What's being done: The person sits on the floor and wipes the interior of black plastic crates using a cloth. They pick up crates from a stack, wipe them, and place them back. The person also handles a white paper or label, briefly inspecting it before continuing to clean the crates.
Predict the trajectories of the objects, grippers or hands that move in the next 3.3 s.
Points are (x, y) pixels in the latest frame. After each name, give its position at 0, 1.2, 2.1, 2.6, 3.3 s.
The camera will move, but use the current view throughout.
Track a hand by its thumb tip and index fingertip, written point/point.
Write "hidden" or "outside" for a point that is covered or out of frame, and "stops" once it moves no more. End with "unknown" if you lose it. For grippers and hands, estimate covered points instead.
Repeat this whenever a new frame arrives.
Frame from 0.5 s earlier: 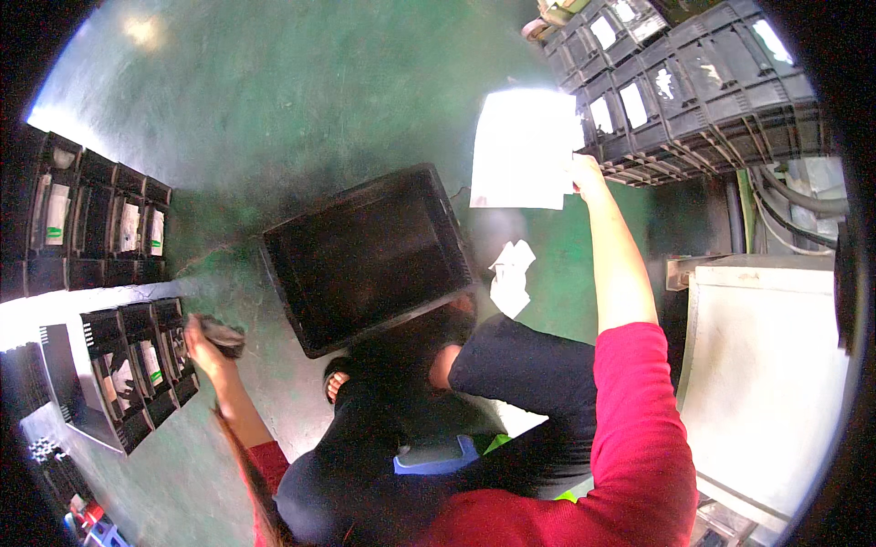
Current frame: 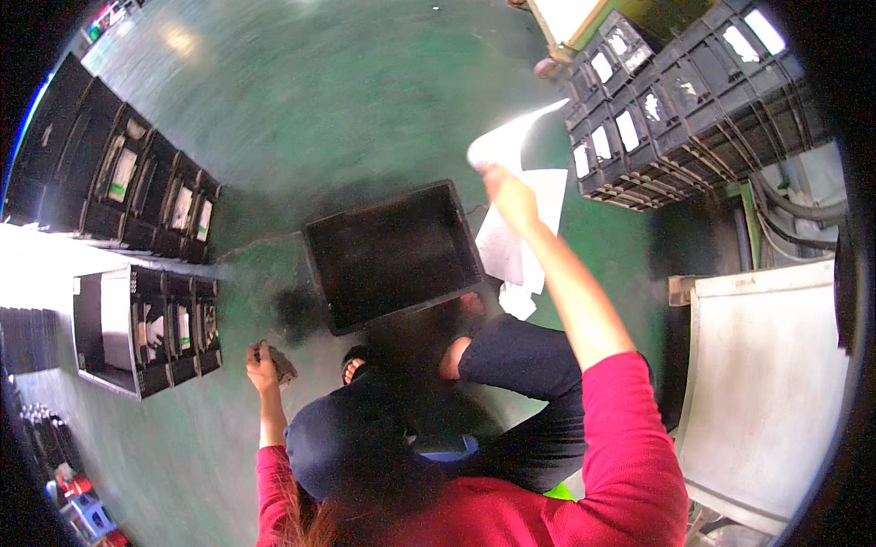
black plastic crate: (394, 256) (392, 257) (111, 286) (125, 339) (91, 338)
white paper sheet: (509, 139) (392, 261) (114, 302) (129, 348) (84, 336)
gray-brown wiping cloth: (278, 364) (283, 425) (304, 469) (302, 467) (207, 419)
left hand: (262, 342)/(260, 343) (280, 419)/(282, 418) (278, 463)/(282, 459) (277, 462)/(281, 460) (190, 407)/(169, 409)
right hand: (490, 177)/(486, 172) (457, 240)/(469, 228) (168, 282)/(184, 267) (157, 321)/(178, 300) (92, 349)/(119, 330)

